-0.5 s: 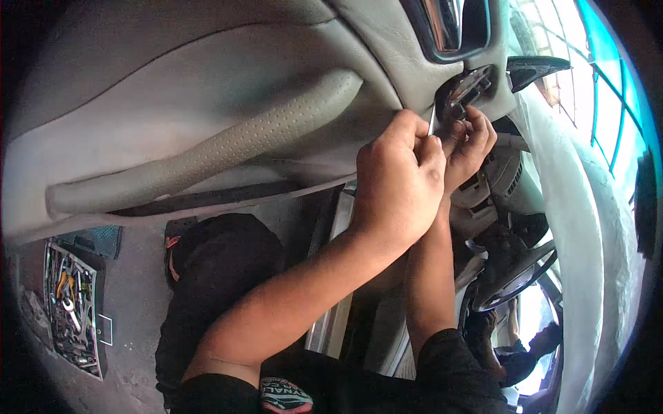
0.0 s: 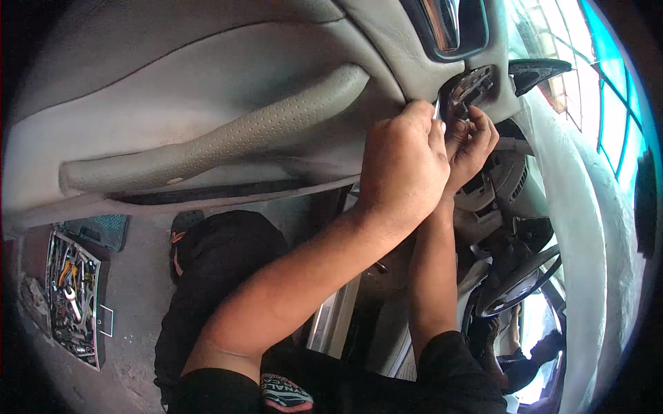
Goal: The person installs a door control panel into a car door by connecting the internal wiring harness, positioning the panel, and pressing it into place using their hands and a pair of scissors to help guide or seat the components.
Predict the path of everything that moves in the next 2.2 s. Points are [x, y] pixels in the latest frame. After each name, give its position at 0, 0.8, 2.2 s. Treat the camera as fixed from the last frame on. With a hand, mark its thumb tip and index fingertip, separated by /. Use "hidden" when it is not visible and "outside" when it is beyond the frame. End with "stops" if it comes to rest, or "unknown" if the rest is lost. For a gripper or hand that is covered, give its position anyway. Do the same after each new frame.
dark door switch control panel: [468, 91] [464, 85] [453, 65]
metal scissors: [437, 114] [425, 113] [382, 81]
left hand: [434, 122]/[434, 127] [432, 123]/[426, 131] [373, 81]/[431, 49]
right hand: [461, 121]/[472, 106] [451, 96]/[479, 90] [444, 86]/[445, 79]

